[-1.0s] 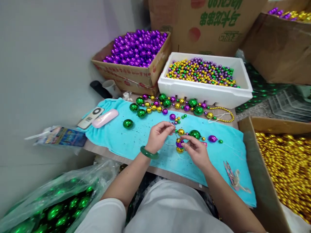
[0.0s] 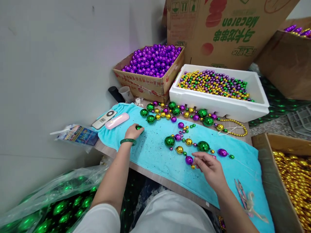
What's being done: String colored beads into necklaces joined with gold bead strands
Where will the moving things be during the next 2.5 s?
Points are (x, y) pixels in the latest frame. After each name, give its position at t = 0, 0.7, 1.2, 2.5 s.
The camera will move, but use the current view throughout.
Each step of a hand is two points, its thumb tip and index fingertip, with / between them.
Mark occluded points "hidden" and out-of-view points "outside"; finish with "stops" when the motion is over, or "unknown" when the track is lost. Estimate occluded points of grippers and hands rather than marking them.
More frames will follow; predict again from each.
long thin beading needle: (184, 147) (183, 148) (186, 149) (209, 137)
large green bead: (138, 128) (163, 131) (170, 136) (215, 151)
left hand: (145, 128)/(142, 126) (162, 129)/(162, 124) (172, 138)/(167, 124) (174, 152)/(176, 148)
right hand: (194, 158)/(192, 158) (197, 161)/(194, 163) (199, 159)/(196, 162) (218, 160)/(218, 162)

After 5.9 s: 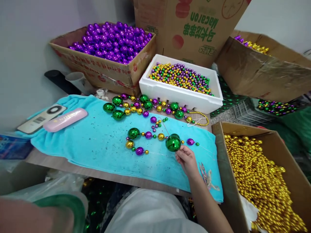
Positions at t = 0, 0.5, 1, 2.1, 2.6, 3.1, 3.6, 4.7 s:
long thin beading needle: (168, 133) (171, 131) (174, 130) (176, 127) (177, 127) (204, 127) (181, 132) (174, 128)
large green bead: (173, 143) (175, 141) (177, 138) (180, 137) (181, 139) (205, 142) (186, 145) (179, 139)
right hand: (177, 150)/(179, 152) (177, 149)/(179, 150) (179, 146)/(181, 147) (182, 145)/(184, 147) (183, 147)/(185, 148) (203, 152)/(204, 150) (189, 153)/(189, 153) (182, 146)/(184, 148)

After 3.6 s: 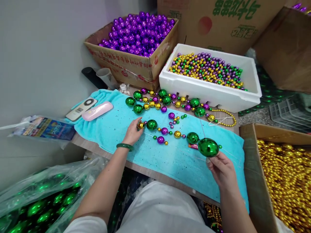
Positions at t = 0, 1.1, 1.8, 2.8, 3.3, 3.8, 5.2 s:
partly strung multicolored bead necklace: (164, 132) (168, 132) (166, 132) (172, 133) stops
long thin beading needle: (204, 133) (195, 128) (197, 129) (195, 134) (183, 135) (180, 136) (198, 131)
large green bead: (208, 148) (200, 140) (201, 140) (199, 142) (193, 145) (189, 146) (203, 141)
small purple bead: hidden hidden hidden hidden (168, 116) (166, 119) (198, 131)
left hand: (142, 129)/(143, 118) (145, 126)/(144, 120) (143, 127)/(143, 122) (173, 125)/(174, 125) (167, 116)/(170, 113) (165, 118)/(170, 115) (155, 108)/(157, 106)
right hand: (212, 157)/(212, 156) (204, 149)/(205, 150) (203, 149)/(205, 150) (203, 151)/(203, 152) (199, 153)/(199, 156) (196, 154)/(196, 157) (207, 149)/(207, 151)

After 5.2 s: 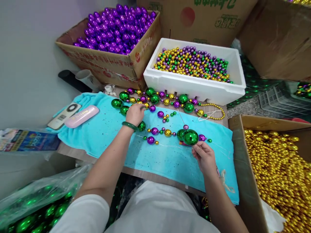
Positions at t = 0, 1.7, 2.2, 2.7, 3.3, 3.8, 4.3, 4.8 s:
large green bead: (190, 137) (178, 153) hidden hidden (191, 165) (191, 163) (193, 163) (195, 162)
small purple bead: (186, 127) (171, 145) hidden hidden (185, 158) (184, 158) (185, 157) (186, 157)
medium gold bead: hidden (148, 119) outside hidden hidden hidden hidden hidden
left hand: (142, 108)/(144, 106) (152, 114)/(151, 108) outside unknown
right hand: (194, 145)/(196, 146) (184, 160)/(185, 162) (191, 166)/(192, 170) unknown

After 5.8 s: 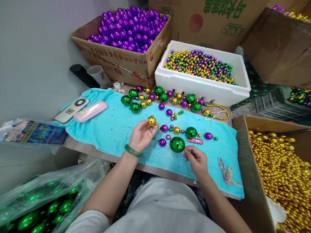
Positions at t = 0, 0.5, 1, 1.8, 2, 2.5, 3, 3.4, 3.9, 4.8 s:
partly strung multicolored bead necklace: (164, 129) (164, 129) (164, 129) (169, 133) (171, 132) (174, 135) (177, 136) (168, 134) (166, 134) (163, 130)
long thin beading needle: (167, 136) (168, 135) (172, 137) (180, 136) (181, 137) (186, 128) (196, 126) (219, 131) (220, 128) (217, 131)
large green bead: (177, 144) (177, 143) (178, 142) (182, 142) (184, 144) (184, 147) (184, 149) (185, 144) (159, 138) (159, 138)
small purple bead: (168, 137) (169, 136) (170, 135) (176, 134) (178, 136) (175, 138) (171, 139) (167, 141) stops
medium gold bead: (152, 121) (153, 121) (160, 124) (173, 129) (176, 131) (185, 137) (186, 145) (173, 143) stops
left hand: (148, 120)/(152, 116) (150, 120)/(152, 116) (162, 127)/(156, 115) (173, 129)/(171, 124) (175, 127)/(174, 126) (189, 126)/(188, 126) (199, 121)/(202, 120) (183, 153)/(180, 137) (154, 141)/(157, 138) (185, 151)/(184, 145)
right hand: (185, 150)/(184, 154) (186, 148)/(184, 152) (186, 148)/(185, 152) (191, 147)/(191, 145) (193, 148)/(192, 147) (196, 145)/(194, 143) (188, 140)/(186, 141) (215, 135)/(212, 135) (220, 143)/(217, 145) (217, 147)/(215, 145)

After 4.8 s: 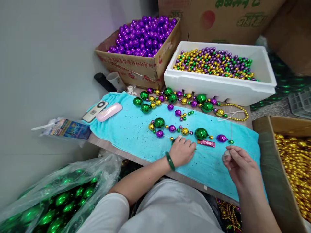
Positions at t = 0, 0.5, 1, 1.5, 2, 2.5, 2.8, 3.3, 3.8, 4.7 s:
long thin beading needle: (231, 133) (239, 133) (236, 131) (229, 133) (216, 136) (205, 147) (206, 149) hidden hidden (204, 150)
left hand: (195, 153)/(194, 146) (155, 132)/(154, 125) (153, 138)/(156, 131) (151, 137)/(154, 132) (145, 133)/(149, 129) (144, 127)/(148, 124) (144, 128)/(148, 125) (145, 129)/(148, 125) (146, 129)/(149, 123) (146, 127)/(142, 121)
right hand: (231, 150)/(228, 148) (236, 151)/(235, 151) (235, 150)/(234, 150) (230, 150)/(229, 150) (218, 152)/(217, 152) (212, 152)/(211, 153) (211, 153)/(209, 154) (211, 154)/(208, 155) stops

